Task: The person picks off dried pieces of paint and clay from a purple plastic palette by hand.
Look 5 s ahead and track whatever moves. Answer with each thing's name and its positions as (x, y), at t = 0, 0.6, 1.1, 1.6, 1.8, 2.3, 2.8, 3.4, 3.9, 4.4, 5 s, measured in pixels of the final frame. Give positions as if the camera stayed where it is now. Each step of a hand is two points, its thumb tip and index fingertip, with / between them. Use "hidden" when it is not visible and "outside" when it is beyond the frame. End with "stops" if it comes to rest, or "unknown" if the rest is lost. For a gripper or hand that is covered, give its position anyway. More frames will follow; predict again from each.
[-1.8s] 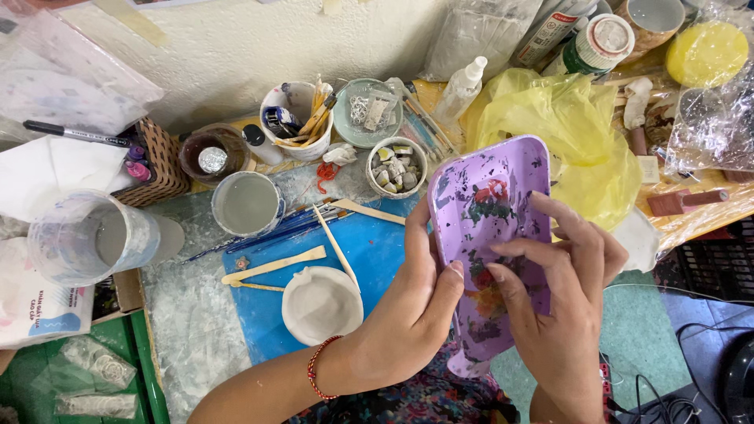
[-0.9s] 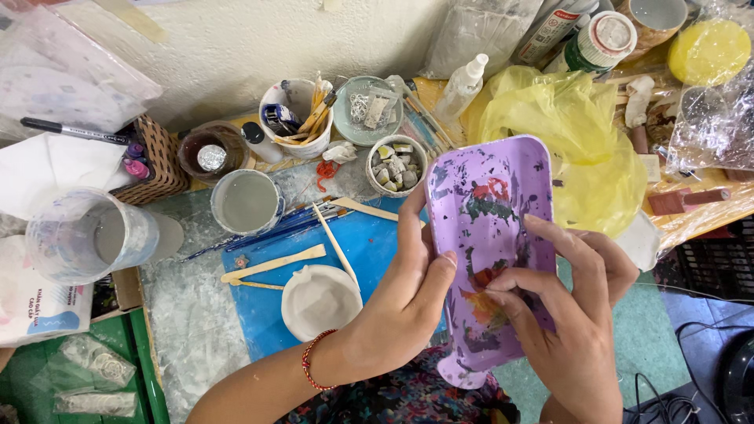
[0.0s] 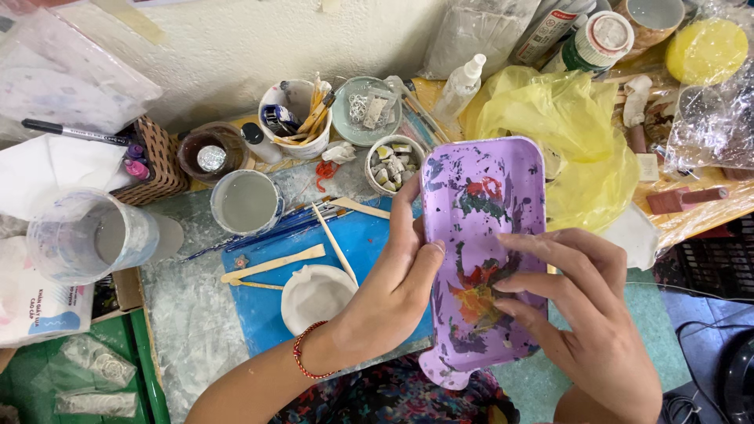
purple paint-stained plastic palette: (484, 251) (484, 258) (488, 263) (489, 271) (488, 272) (467, 233) (478, 243) (479, 250) (475, 236) (488, 227) (493, 232)
left hand: (441, 246)/(427, 172) (442, 253)/(437, 180) (446, 250)/(445, 182) (448, 251)/(450, 183) (446, 253)/(448, 187) (448, 237)/(419, 161) (456, 249)/(434, 170) (434, 242)/(436, 175) (424, 239)/(410, 170) (457, 285)/(446, 196) (455, 286)/(424, 181)
right hand: (501, 306)/(508, 280) (484, 289)/(480, 273) (479, 312)/(476, 280) (493, 313)/(488, 295) (500, 308)/(502, 287) (563, 192)/(572, 165) (535, 188)/(546, 167) (505, 260)/(558, 172) (498, 282)/(523, 258) (528, 315)/(582, 228) (521, 353)/(582, 235)

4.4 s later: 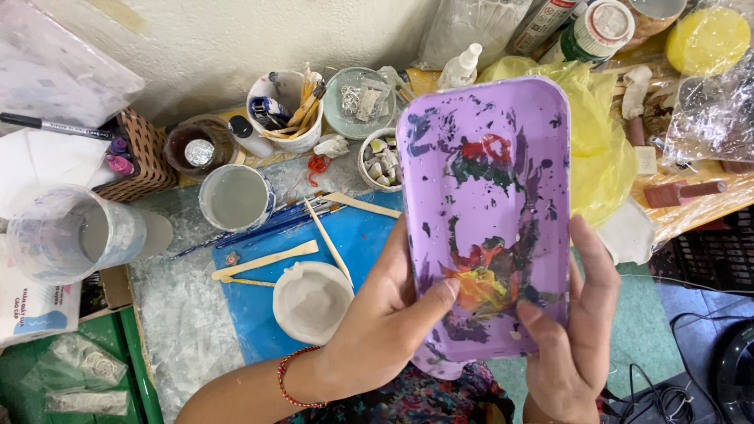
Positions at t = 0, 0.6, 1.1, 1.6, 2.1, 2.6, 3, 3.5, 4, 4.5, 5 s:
purple paint-stained plastic palette: (485, 223) (491, 228) (483, 223) (480, 218) (476, 217) (476, 223) (479, 227) (466, 215) (466, 205) (374, 141) (265, 111)
left hand: (453, 283)/(442, 191) (452, 285)/(419, 176) (454, 289)/(405, 177) (453, 285)/(402, 176) (454, 286)/(399, 179) (465, 301)/(424, 205) (468, 301)/(434, 207) (462, 283)/(424, 195) (454, 262)/(402, 174) (376, 218)/(301, 117) (280, 199)/(169, 89)
right hand: (526, 313)/(581, 223) (519, 352)/(582, 230) (535, 347)/(572, 227) (519, 317)/(569, 223) (520, 302)/(558, 221) (528, 258)/(553, 229) (524, 239)/(545, 228) (523, 216)/(543, 210) (533, 198)/(542, 198) (527, 183)/(535, 179) (399, 175)/(407, 161)

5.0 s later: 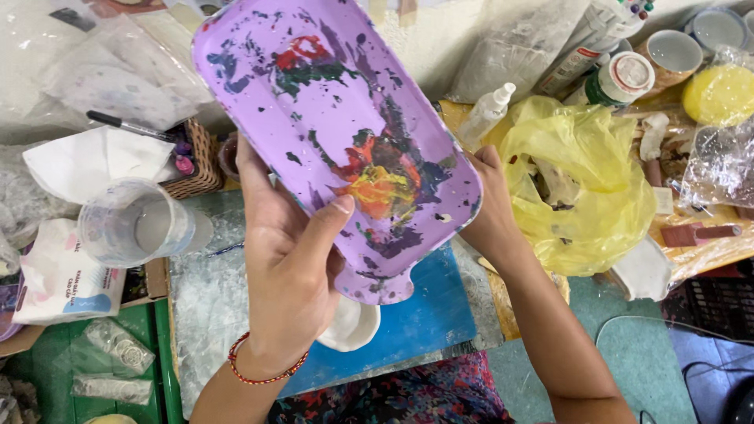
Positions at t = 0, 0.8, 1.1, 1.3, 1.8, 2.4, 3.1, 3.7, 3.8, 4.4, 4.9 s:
purple paint-stained plastic palette: (342, 130) (376, 148) (440, 190) (467, 201) (486, 212) (500, 222) (512, 228) (521, 232) stops
left hand: (346, 202)/(268, 107) (369, 215)/(298, 118) (420, 260)/(361, 154) (434, 264)/(403, 171) (443, 274)/(423, 180) (449, 288)/(429, 190) (450, 290)/(438, 195) (457, 288)/(449, 198) (455, 288)/(447, 202) (459, 282)/(450, 198) (452, 294)/(454, 201)
right hand: (433, 197)/(442, 185) (445, 196)/(449, 185) (542, 232)/(519, 184) (518, 252)/(517, 199) (519, 269)/(529, 219) (529, 283)/(543, 237) (531, 292)/(547, 252) (537, 300)/(561, 267) (538, 300)/(562, 267) (534, 302)/(564, 268) (538, 300)/(553, 262)

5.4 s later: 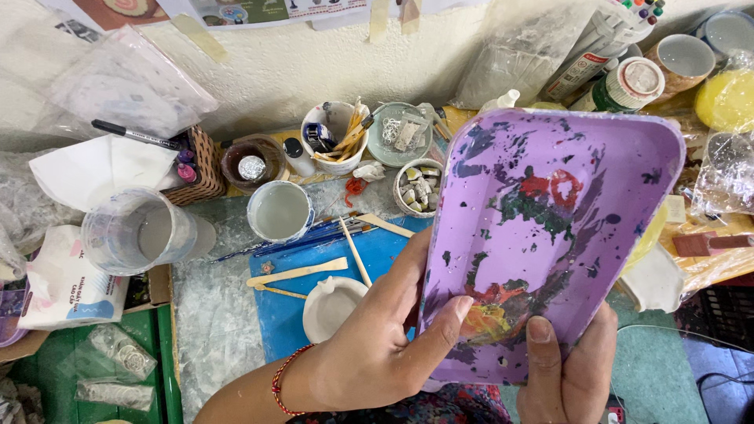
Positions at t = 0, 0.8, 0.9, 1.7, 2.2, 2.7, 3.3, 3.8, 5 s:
purple paint-stained plastic palette: (533, 247) (528, 247) (527, 248) (519, 247) (520, 249) (520, 248) (520, 247) (516, 250) (481, 273)
left hand: (461, 308)/(465, 216) (465, 298)/(471, 224) (464, 297)/(471, 225) (468, 305)/(467, 216) (476, 303)/(474, 214) (479, 296)/(477, 220) (473, 294)/(477, 220) (467, 291)/(472, 229) (448, 309)/(454, 263)
right hand: (545, 317)/(559, 286) (538, 318)/(565, 282) (538, 320)/(563, 283) (537, 311)/(552, 276) (541, 314)/(556, 285) (542, 314)/(558, 284) (536, 313)/(550, 288) (529, 321)/(549, 294) (524, 334)/(535, 300)

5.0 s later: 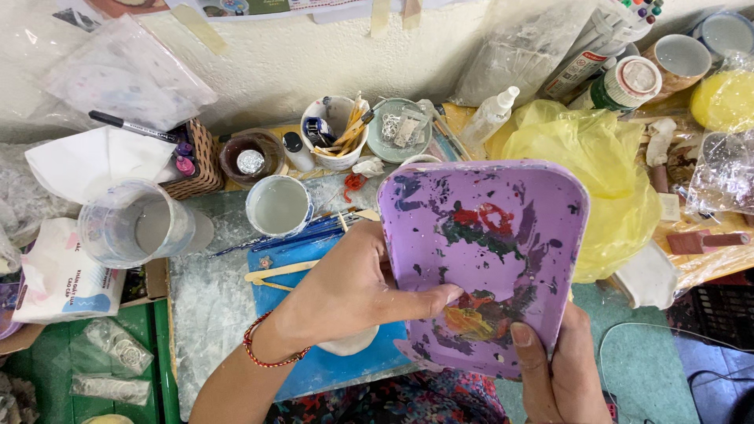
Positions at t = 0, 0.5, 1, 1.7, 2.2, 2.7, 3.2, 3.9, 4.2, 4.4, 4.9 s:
purple paint-stained plastic palette: (482, 269) (481, 270) (486, 222) (480, 211) stops
left hand: (450, 304)/(455, 258) (457, 303)/(461, 253) (472, 264)/(471, 243) (476, 252)/(476, 236) (473, 248)/(470, 229) (473, 250)/(470, 227) (475, 251)/(472, 232) (474, 248)/(467, 229) (473, 247)/(471, 232) (472, 248)/(467, 231) (474, 249)/(469, 225)
right hand: (524, 330)/(535, 295) (516, 324)/(521, 296) (500, 275)/(538, 262) (490, 252)/(506, 242) (495, 249)/(510, 240) (495, 260)/(510, 246) (491, 262)/(509, 250) (496, 251)/(510, 237) (493, 259)/(510, 243) (496, 252)/(508, 238) (502, 255)/(512, 237)

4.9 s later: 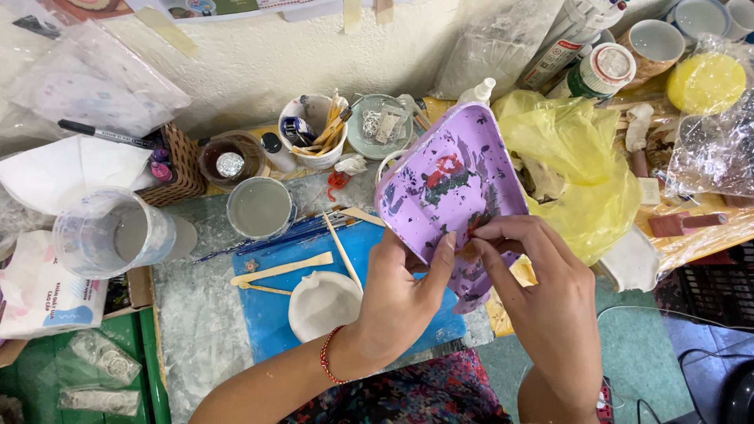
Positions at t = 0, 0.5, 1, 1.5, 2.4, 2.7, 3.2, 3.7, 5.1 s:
purple paint-stained plastic palette: (456, 200) (456, 201) (454, 199) (457, 202) (463, 208) (461, 207) (459, 207) (463, 210) (465, 216)
left hand: (452, 243)/(447, 218) (452, 242)/(446, 216) (453, 242)/(448, 223) (457, 245)/(461, 223) (460, 248)/(455, 220) (460, 247)/(453, 220) (460, 250)/(455, 227) (464, 254)/(462, 233) (458, 246)/(447, 208)
right hand: (480, 248)/(489, 229) (476, 245)/(487, 228) (481, 246)/(494, 228) (478, 247)/(496, 235) (482, 248)/(498, 239) (487, 251)/(501, 241) (481, 257)/(504, 236) (477, 249)/(491, 238) (488, 260)/(494, 239)

